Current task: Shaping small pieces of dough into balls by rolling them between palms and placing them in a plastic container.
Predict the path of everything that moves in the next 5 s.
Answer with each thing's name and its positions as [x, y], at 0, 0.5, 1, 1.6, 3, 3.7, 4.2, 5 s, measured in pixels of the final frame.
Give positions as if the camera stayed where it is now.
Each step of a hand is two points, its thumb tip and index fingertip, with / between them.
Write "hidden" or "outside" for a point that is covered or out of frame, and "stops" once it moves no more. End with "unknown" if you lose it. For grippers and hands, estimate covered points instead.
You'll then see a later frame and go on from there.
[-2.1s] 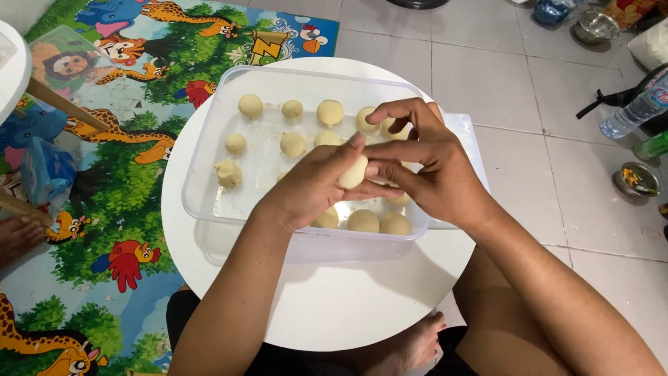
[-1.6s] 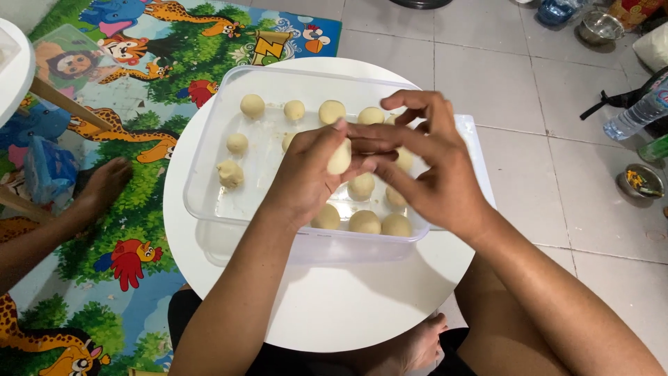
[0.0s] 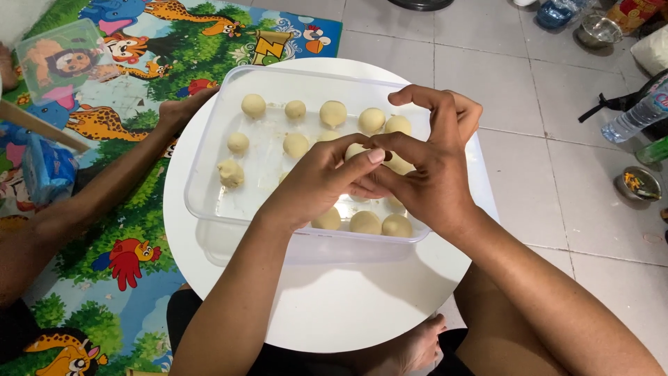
smooth pale yellow dough ball: [356, 154] [331, 137] [349, 158] [330, 138] [347, 148] [348, 154] [362, 175] [325, 160]
left hand: [377, 158]/[386, 161] [326, 122]/[355, 127] [346, 137]/[369, 155] [312, 111]/[355, 128] [339, 124]/[366, 141] [330, 123]/[364, 127] [366, 130]/[397, 145] [302, 108]/[335, 106]
right hand: [358, 158]/[367, 147] [349, 178]/[364, 126] [347, 182]/[344, 145] [355, 179]/[339, 132] [356, 172]/[341, 136] [345, 175]/[342, 139] [356, 162]/[354, 164] [324, 180]/[323, 142]

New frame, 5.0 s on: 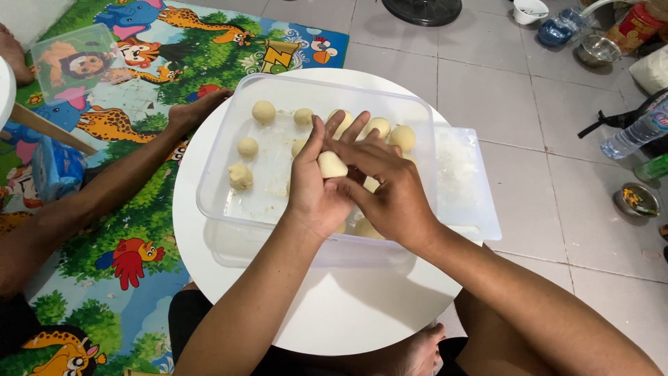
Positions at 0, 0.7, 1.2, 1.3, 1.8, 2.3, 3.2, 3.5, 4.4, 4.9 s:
smooth pale yellow dough ball: [332, 165] [374, 158] [406, 152] [412, 151] hidden hidden hidden hidden hidden hidden
left hand: [312, 114]/[342, 114] [334, 136]/[372, 129] [307, 116]/[334, 123] [286, 108]/[312, 115] [334, 120]/[362, 126] [306, 129]/[370, 114] [318, 128]/[390, 113] [304, 125]/[373, 115] [298, 120]/[362, 104] [344, 144]/[392, 135]
right hand: [331, 185]/[331, 147] [325, 194]/[313, 156] [417, 114]/[417, 150] [433, 96]/[395, 143] [383, 139]/[376, 121] [315, 219]/[301, 150] [293, 281]/[258, 181] [298, 306]/[261, 194] [317, 260]/[293, 161] [311, 267]/[279, 175]

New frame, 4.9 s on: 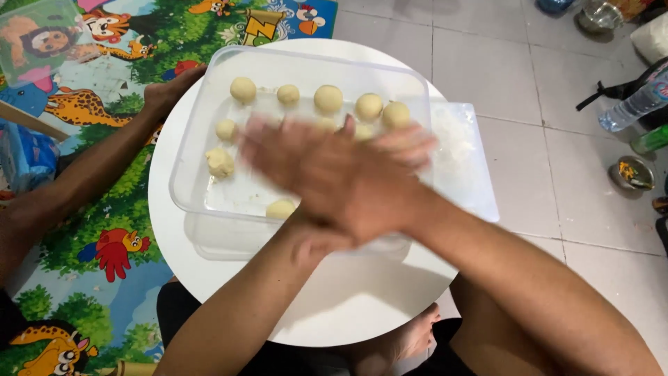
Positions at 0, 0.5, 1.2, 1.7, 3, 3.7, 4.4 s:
smooth pale yellow dough ball: hidden hidden hidden hidden [350, 130] [341, 140] [329, 137]
left hand: [331, 126]/[384, 115] [299, 110]/[364, 105] [316, 115]/[369, 103] [286, 102]/[361, 78] [347, 117]/[359, 100] [337, 121]/[357, 113] [323, 109]/[351, 113]
right hand: [297, 264]/[258, 163] [314, 222]/[307, 136] [306, 221]/[294, 114] [293, 262]/[260, 168] [358, 129]/[355, 120] [358, 140]/[348, 131] [353, 135]/[345, 121]

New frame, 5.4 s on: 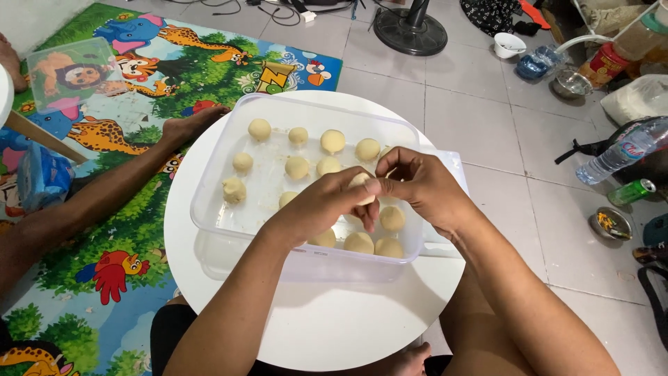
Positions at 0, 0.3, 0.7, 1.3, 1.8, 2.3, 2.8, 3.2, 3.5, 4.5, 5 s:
smooth pale yellow dough ball: [362, 189] [346, 179] [353, 189] [343, 171] [326, 161] [342, 168] [332, 161] [334, 167] [344, 176] [331, 185] [310, 178]
left hand: [372, 181]/[376, 201] [353, 160]/[369, 178] [360, 165]/[384, 181] [343, 149]/[370, 168] [322, 138]/[339, 151] [343, 145]/[363, 154] [327, 139]/[349, 162] [335, 142]/[352, 163] [342, 142]/[365, 162] [338, 142]/[361, 138] [298, 132]/[343, 125]
right hand: [365, 188]/[377, 176] [369, 179]/[368, 157] [364, 184]/[360, 176] [368, 182]/[365, 159] [355, 178]/[349, 163] [355, 183]/[342, 152] [364, 177]/[358, 146] [338, 186]/[340, 145] [346, 176]/[340, 157] [333, 187]/[356, 131] [293, 241]/[311, 147]

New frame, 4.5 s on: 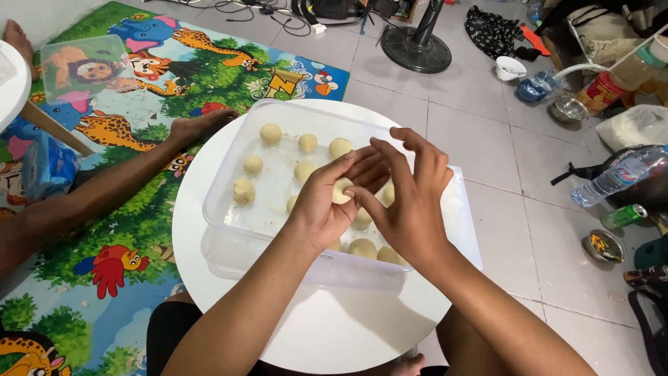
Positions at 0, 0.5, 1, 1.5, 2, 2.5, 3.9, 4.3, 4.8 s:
smooth pale yellow dough ball: [341, 191] [321, 183] [321, 179] [323, 187] [324, 195] [331, 192] hidden hidden [235, 224]
lumpy pale yellow dough piece: [243, 190] [243, 190] [243, 190] [243, 190] [243, 190] [243, 190] hidden hidden [353, 157]
left hand: [350, 150]/[372, 148] [312, 139]/[355, 135] [312, 136]/[346, 120] [296, 130]/[340, 114] [321, 140]/[343, 130] [303, 132]/[346, 138] [216, 114]/[240, 132] [218, 114]/[242, 134] [339, 143]/[348, 152]
right hand: [343, 193]/[370, 141] [303, 244]/[325, 153] [344, 229]/[342, 141] [308, 240]/[310, 168] [327, 207]/[324, 181] [326, 203]/[322, 173] [265, 218]/[271, 208] [270, 205]/[259, 190] [342, 174]/[351, 138]

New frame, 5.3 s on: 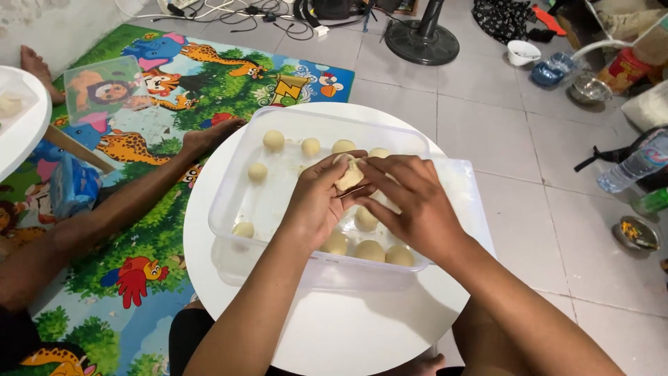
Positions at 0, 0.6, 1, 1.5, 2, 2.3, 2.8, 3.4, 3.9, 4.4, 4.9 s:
lumpy pale yellow dough piece: [349, 173] [353, 171] [380, 155] [369, 154] [369, 169] [366, 170] [382, 179] [371, 169] [377, 160] [366, 172] [362, 169]
left hand: [342, 154]/[361, 153] [352, 152]/[365, 150] [365, 140]/[387, 135] [374, 155]/[384, 146] [385, 178]/[387, 177] [373, 164]/[381, 171] [360, 150]/[372, 165] [379, 172]/[389, 158] [358, 145]/[368, 150] [370, 158]/[382, 151] [368, 164]/[380, 158]
right hand: [358, 195]/[357, 167] [388, 176]/[382, 147] [376, 176]/[388, 149] [379, 170]/[388, 158] [377, 176]/[377, 174] [372, 185]/[387, 159] [391, 162]/[392, 150] [375, 180]/[401, 161] [381, 167]/[387, 157] [370, 178]/[384, 161] [368, 179]/[369, 175]

